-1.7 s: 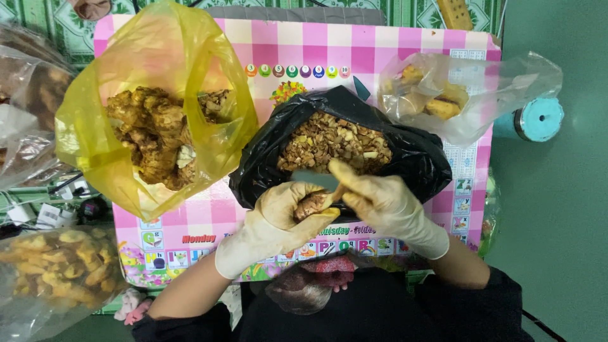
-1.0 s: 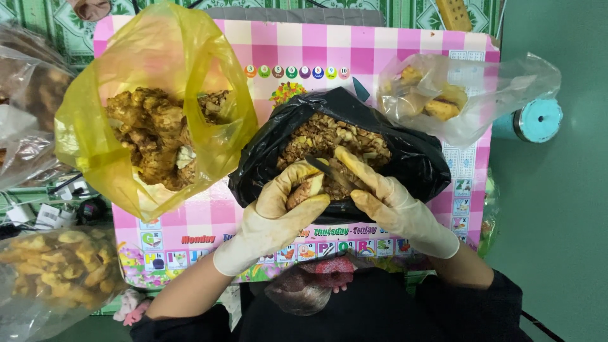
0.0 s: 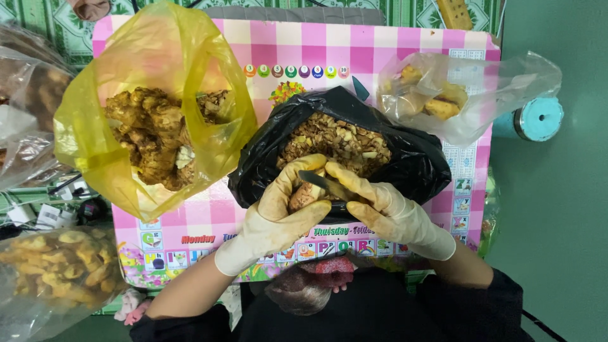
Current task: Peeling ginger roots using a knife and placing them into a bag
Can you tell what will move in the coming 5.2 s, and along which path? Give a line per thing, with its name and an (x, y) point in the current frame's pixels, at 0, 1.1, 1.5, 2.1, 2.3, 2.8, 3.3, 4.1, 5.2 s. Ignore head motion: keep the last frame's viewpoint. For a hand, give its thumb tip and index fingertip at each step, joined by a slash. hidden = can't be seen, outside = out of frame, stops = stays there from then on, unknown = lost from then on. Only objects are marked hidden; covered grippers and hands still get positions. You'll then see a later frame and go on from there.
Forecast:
small paring knife: (336, 189) (337, 197) (333, 203) (320, 200) (323, 195) (340, 168) (340, 168) (333, 204) (346, 176)
partly peeled ginger piece: (307, 194) (312, 191) (314, 196) (310, 206) (309, 204) (307, 189) (308, 190) (316, 193) (314, 192)
left hand: (324, 211)/(321, 175) (328, 214)/(324, 175) (333, 215)/(334, 173) (334, 208)/(336, 186) (328, 214)/(326, 195) (329, 210)/(321, 174) (331, 209)/(321, 166) (326, 223)/(329, 178) (321, 221)/(328, 184)
right hand: (352, 209)/(335, 172) (353, 213)/(338, 171) (346, 216)/(335, 180) (340, 207)/(329, 187) (338, 203)/(329, 183) (353, 188)/(342, 153) (350, 189)/(342, 155) (345, 218)/(335, 175) (354, 195)/(343, 169)

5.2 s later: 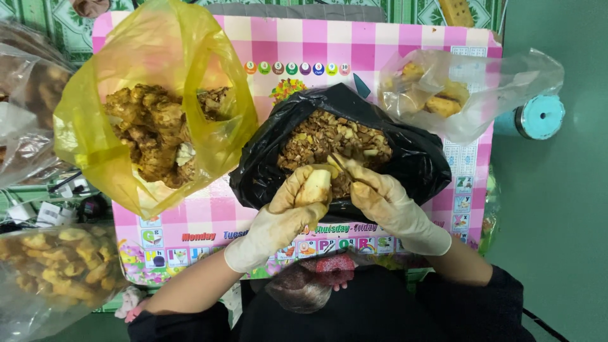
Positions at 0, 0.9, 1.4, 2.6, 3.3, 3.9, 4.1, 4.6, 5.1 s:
small paring knife: (347, 174) (331, 209) (335, 206) (330, 183) (344, 173) (344, 175) (348, 175) (343, 208) (340, 195)
left hand: (322, 219)/(329, 181) (319, 207)/(325, 176) (317, 220)/(326, 179) (320, 221)/(328, 221) (324, 220)/(327, 182) (328, 207)/(324, 177) (327, 205)/(326, 178) (318, 201)/(326, 173) (325, 201)/(331, 182)
right hand: (355, 193)/(344, 166) (344, 224)/(332, 181) (350, 215)/(334, 174) (346, 198)/(335, 170) (356, 193)/(348, 176) (351, 188)/(344, 161) (353, 190)/(342, 155) (350, 222)/(342, 176) (348, 208)/(339, 175)

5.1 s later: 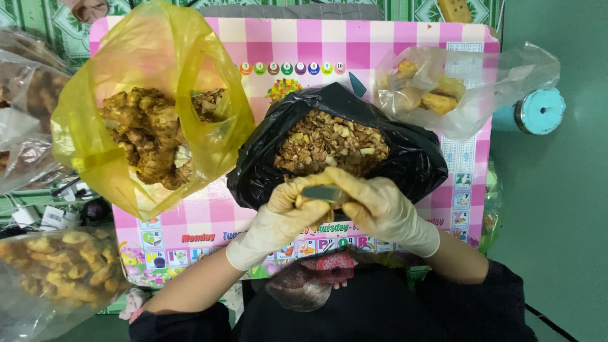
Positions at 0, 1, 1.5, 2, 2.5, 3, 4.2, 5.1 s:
small paring knife: (337, 195) (329, 210) (321, 203) (321, 205) (321, 205) (317, 196) (330, 182) (326, 194)
partly peeled ginger piece: (315, 199) (319, 202) (312, 208) (311, 210) (313, 209) (314, 208) (326, 209) (319, 203)
left hand: (323, 201)/(329, 182) (315, 190)/(329, 177) (307, 178)/(321, 177) (307, 178)/(319, 179) (307, 179)/(322, 184) (306, 181)/(321, 183) (320, 193)/(328, 202) (308, 200)/(314, 177)
right hand: (346, 208)/(336, 175) (340, 219)/(332, 174) (333, 208)/(325, 168) (336, 207)/(327, 172) (337, 206)/(325, 173) (332, 199)/(320, 172) (344, 189)/(326, 158) (339, 204)/(330, 157)

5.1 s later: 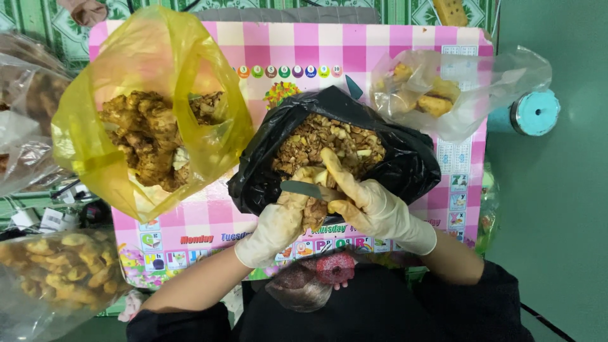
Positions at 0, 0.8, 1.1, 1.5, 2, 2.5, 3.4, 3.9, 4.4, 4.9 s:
small paring knife: (322, 193) (321, 204) (321, 207) (317, 205) (331, 166) (321, 201) (312, 193) (324, 196) (318, 204) (315, 205)
left hand: (305, 199)/(310, 176) (307, 189)/(317, 175) (311, 192)/(325, 181) (301, 200)/(324, 193) (302, 189)/(324, 206) (328, 211)/(327, 187) (325, 203)/(322, 212) (333, 223)/(320, 193) (331, 219)/(329, 204) (330, 215)/(335, 202)
right hand: (335, 203)/(325, 157) (334, 214)/(327, 168) (333, 217)/(328, 167) (325, 213)/(318, 171) (340, 185)/(333, 149) (335, 213)/(324, 160) (330, 204)/(319, 173) (341, 205)/(327, 159) (340, 219)/(319, 190) (338, 218)/(322, 193)

